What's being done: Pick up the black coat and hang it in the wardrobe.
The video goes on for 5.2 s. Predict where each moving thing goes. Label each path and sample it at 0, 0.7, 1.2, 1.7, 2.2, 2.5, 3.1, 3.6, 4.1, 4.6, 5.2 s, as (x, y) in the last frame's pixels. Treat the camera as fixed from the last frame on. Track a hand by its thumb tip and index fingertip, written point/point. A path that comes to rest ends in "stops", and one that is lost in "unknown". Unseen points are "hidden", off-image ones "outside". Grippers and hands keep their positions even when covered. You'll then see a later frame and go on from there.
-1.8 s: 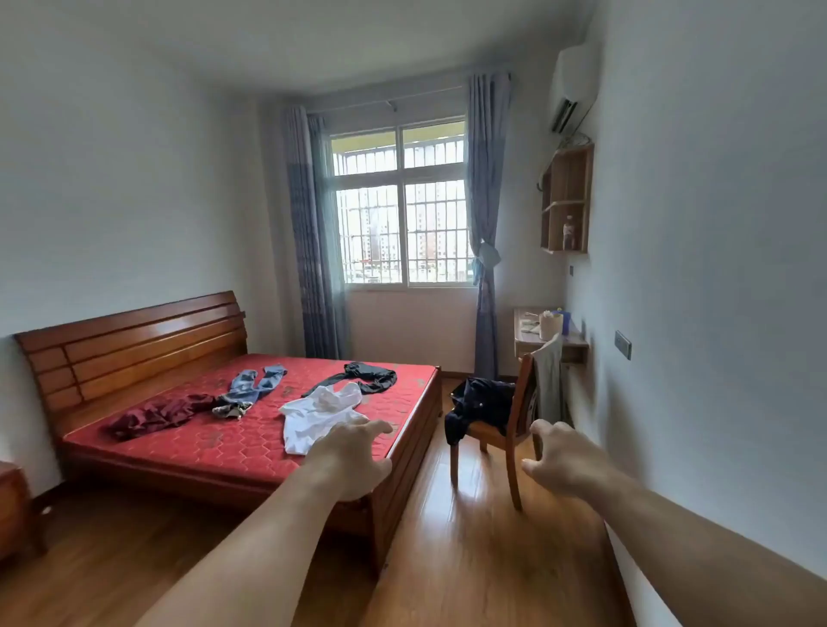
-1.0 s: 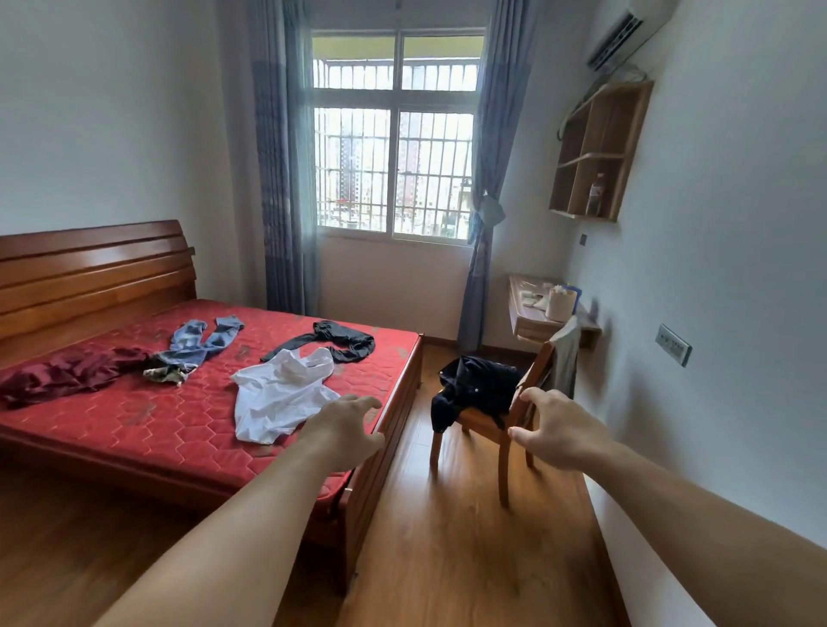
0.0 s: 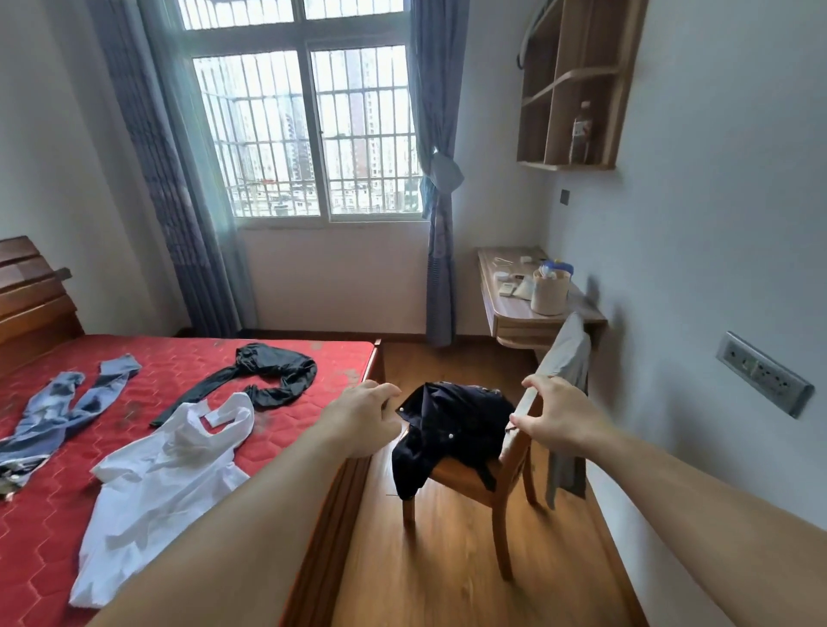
black coat: (450, 429) (450, 429) (450, 429) (450, 429) (458, 424) (456, 407) (496, 260) (498, 253) (490, 228) (510, 235) (566, 235)
left hand: (398, 418)/(402, 387) (457, 308)/(461, 295) (466, 290)/(469, 282) (455, 331)/(458, 327) (437, 407)/(445, 396) (443, 387)/(445, 386) (473, 259)/(475, 269) (512, 193)/(512, 202) (484, 193)/(497, 204) (517, 174)/(523, 182) (548, 125)/(560, 139)
right hand: (507, 415)/(520, 381) (514, 302)/(525, 289) (509, 287)/(519, 280) (485, 323)/(497, 320) (461, 410)/(468, 400) (470, 379)/(469, 380) (517, 212)/(503, 209) (519, 226)/(519, 227) (526, 185)/(520, 188) (540, 188)/(560, 215) (651, 111)/(682, 143)

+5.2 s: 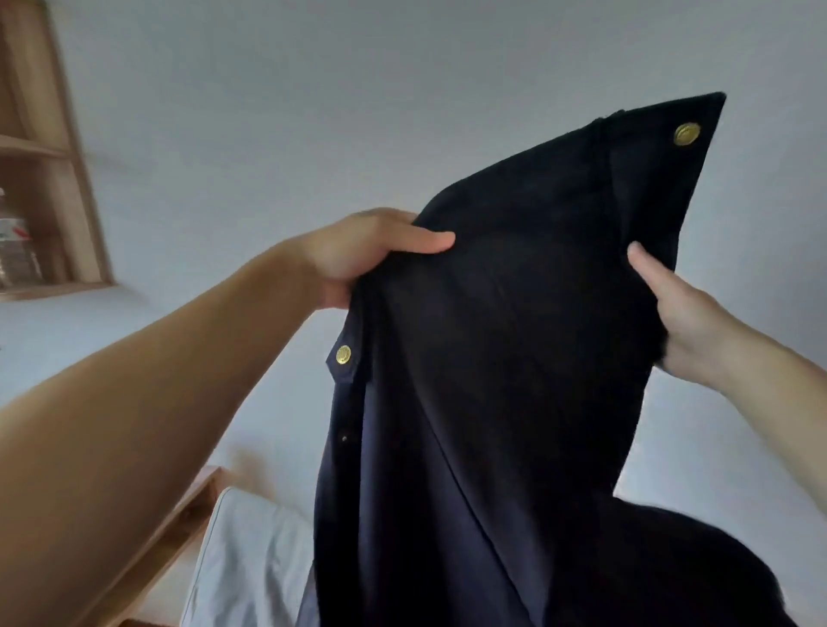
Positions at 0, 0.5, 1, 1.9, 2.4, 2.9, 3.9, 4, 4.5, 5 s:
black coat: (504, 401) (783, 469) outside hidden hidden hidden hidden hidden hidden hidden
left hand: (456, 249)/(466, 270) (701, 355)/(701, 323) outside outside unknown
right hand: (622, 239)/(585, 268) outside outside unknown

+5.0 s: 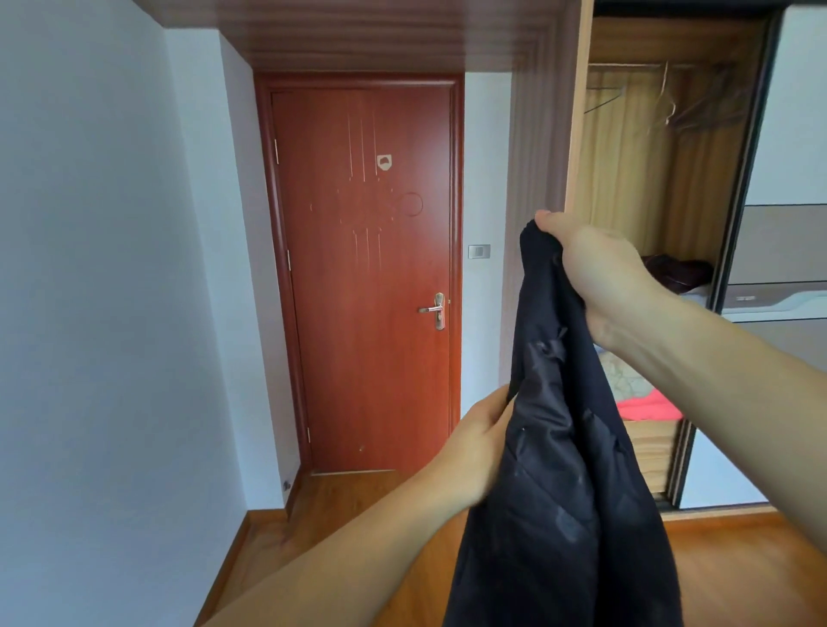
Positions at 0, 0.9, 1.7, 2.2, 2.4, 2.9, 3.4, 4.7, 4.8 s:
black coat: (562, 465) (616, 417) (487, 370) (490, 379) (477, 364) (509, 321) (500, 305) (538, 297) (544, 300)
left hand: (543, 408)/(558, 408) (530, 351)/(502, 385) (456, 299)/(467, 315) (481, 362)/(497, 381) (461, 333)/(465, 343) (506, 299)/(503, 302) (521, 261)/(518, 267) (507, 277)/(520, 297) (511, 281)/(522, 292)
right hand: (534, 212)/(532, 243) (574, 290)/(610, 314) (477, 276)/(513, 293) (492, 252)/(479, 248) (476, 278)/(479, 284) (504, 263)/(537, 266) (516, 269)/(512, 260) (569, 235)/(568, 236) (574, 237)/(574, 237)

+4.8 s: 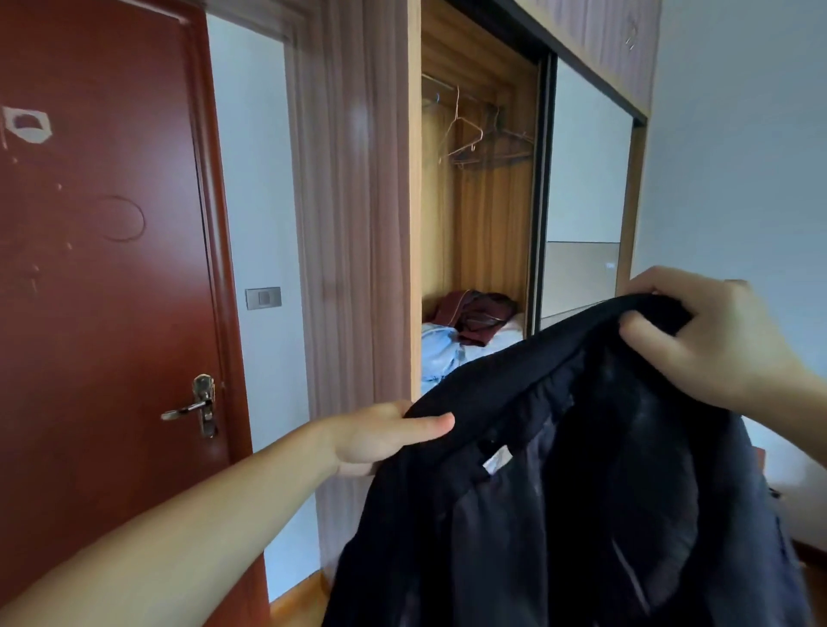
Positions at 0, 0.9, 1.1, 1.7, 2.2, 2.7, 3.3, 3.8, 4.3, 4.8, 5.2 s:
black coat: (575, 478) (501, 444) (490, 421) (495, 387) (482, 323) (448, 281) (497, 238) (489, 216) (433, 191) (394, 167) (389, 164)
blue wire hanger: (430, 100) (430, 100) (430, 100) (430, 100) (430, 100) (430, 100) (430, 100) (430, 100) (430, 100) (402, 106) (391, 101)
left hand: (446, 417)/(461, 430) (515, 358)/(484, 361) (449, 368)/(475, 372) (531, 332)/(507, 327) (528, 207)/(509, 203) (459, 190)/(452, 190) (487, 178)/(482, 184) (502, 190)/(500, 182) (444, 158)/(434, 152) (412, 135)/(408, 127) (406, 143)/(400, 132)
right hand: (628, 311)/(613, 308) (508, 321)/(528, 374) (478, 298)/(508, 350) (558, 341)/(560, 314) (528, 325)/(513, 347) (510, 252)/(495, 268) (530, 172)/(529, 191) (490, 143)/(481, 157) (453, 128)/(449, 133) (418, 107)/(421, 93) (407, 102)/(402, 97)

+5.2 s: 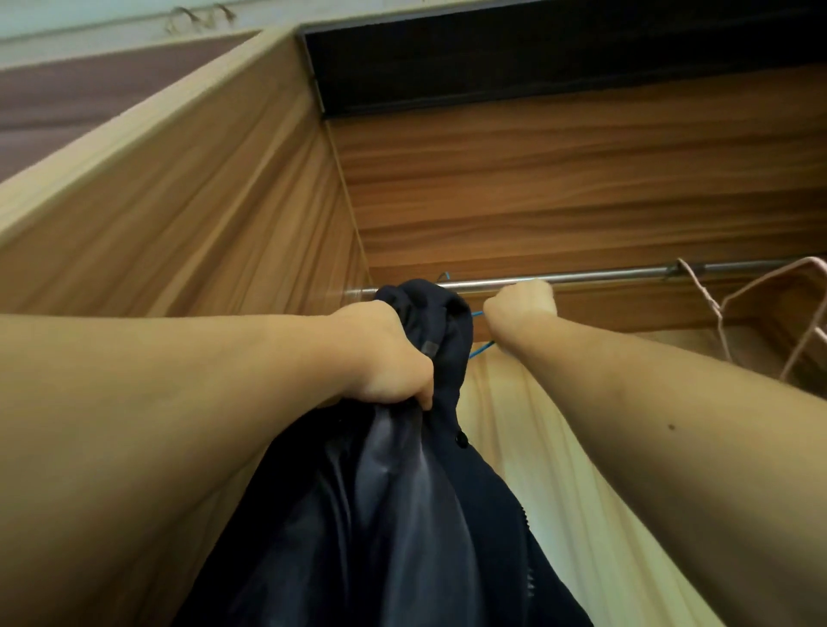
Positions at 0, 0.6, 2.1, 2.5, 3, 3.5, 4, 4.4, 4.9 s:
black coat: (381, 491) (416, 547) hidden hidden hidden hidden hidden hidden hidden
blue wire hanger: (481, 336) (571, 498) hidden hidden hidden hidden hidden hidden hidden
left hand: (439, 400)/(402, 371) (469, 431)/(427, 408) unknown
right hand: (507, 319)/(500, 319) (514, 481)/(561, 494) unknown

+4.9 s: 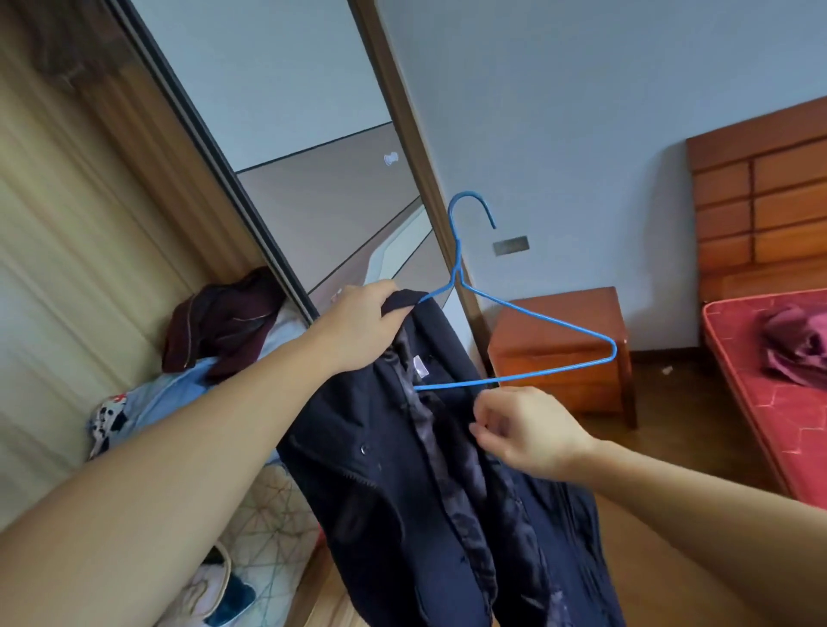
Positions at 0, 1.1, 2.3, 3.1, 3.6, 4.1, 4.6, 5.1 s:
black coat: (439, 485) (356, 443) (294, 432) (304, 438) (313, 432) (327, 408) (262, 401) (183, 310)
blue wire hanger: (472, 330) (307, 326) (251, 332) (252, 327) (257, 325) (242, 295) (165, 282) outside
left hand: (407, 299)/(392, 321) (250, 311)/(231, 344) (161, 278)/(145, 323) (170, 297)/(179, 314) (237, 284)/(196, 332) (217, 247)/(171, 295) (167, 223)/(159, 272) outside/(7, 51)
right hand: (474, 423)/(490, 421) (355, 294)/(353, 264) (253, 306)/(268, 332) (254, 293)/(248, 310) (312, 310)/(298, 273) (387, 226)/(381, 245) (212, 300)/(287, 340) (6, 41)/(78, 107)

